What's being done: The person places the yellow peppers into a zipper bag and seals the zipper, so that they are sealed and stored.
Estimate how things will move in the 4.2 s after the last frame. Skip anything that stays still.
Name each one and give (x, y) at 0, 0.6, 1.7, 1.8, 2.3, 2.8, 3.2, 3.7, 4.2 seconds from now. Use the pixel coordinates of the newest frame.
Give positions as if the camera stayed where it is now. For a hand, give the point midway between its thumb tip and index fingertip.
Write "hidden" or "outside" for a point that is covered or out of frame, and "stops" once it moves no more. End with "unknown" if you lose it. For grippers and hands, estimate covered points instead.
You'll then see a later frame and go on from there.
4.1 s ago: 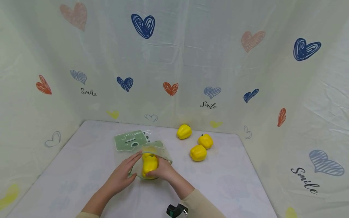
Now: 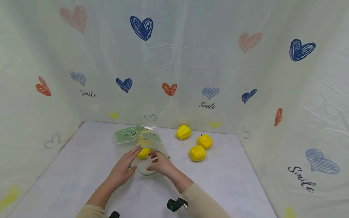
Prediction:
right hand: (145, 163) (153, 167) (176, 165) (178, 164) (189, 160) (195, 154) (197, 152) (195, 152) (194, 153)

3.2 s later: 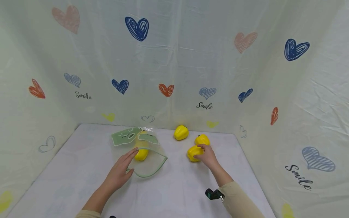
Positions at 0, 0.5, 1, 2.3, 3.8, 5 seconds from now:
yellow bell pepper: (195, 154) (195, 154) (195, 154) (191, 156) (170, 170) (151, 169)
right hand: (195, 153) (193, 152) (192, 154) (189, 156) (166, 172) (146, 168)

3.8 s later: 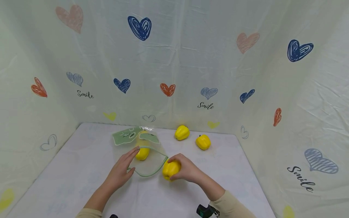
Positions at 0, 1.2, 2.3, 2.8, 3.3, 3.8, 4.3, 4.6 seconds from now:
yellow bell pepper: (171, 170) (152, 168) (150, 162) (148, 160) (148, 160) (146, 157) (145, 155) (145, 154)
right hand: (167, 172) (147, 168) (146, 162) (145, 160) (145, 159) (143, 156) (141, 152) (140, 150)

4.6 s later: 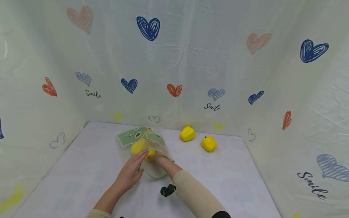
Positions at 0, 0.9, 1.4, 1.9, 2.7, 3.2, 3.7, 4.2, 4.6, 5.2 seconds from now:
right hand: (145, 150) (145, 153) (147, 161) (149, 166) (163, 172) (177, 166) (188, 156) (199, 148) (205, 143) (210, 142)

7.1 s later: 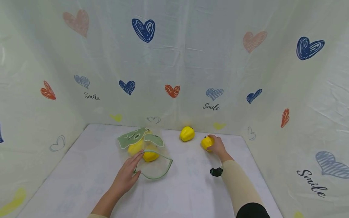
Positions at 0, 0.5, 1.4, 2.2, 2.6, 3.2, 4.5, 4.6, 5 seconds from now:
yellow bell pepper: (207, 144) (206, 143) (200, 147) (190, 153) (183, 158) (173, 168) (155, 174) (155, 174) (154, 168)
right hand: (207, 143) (205, 143) (198, 147) (188, 153) (182, 158) (171, 168) (153, 173) (153, 172) (152, 167)

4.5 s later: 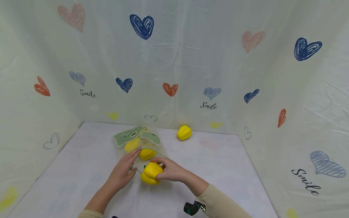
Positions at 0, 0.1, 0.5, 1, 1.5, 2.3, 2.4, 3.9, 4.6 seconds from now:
yellow bell pepper: (152, 173) (152, 173) (151, 167) (146, 161) (144, 161) (143, 160) (143, 160) (141, 157) (140, 153)
right hand: (150, 172) (150, 171) (149, 165) (144, 160) (140, 159) (138, 160) (138, 160) (139, 155) (141, 153)

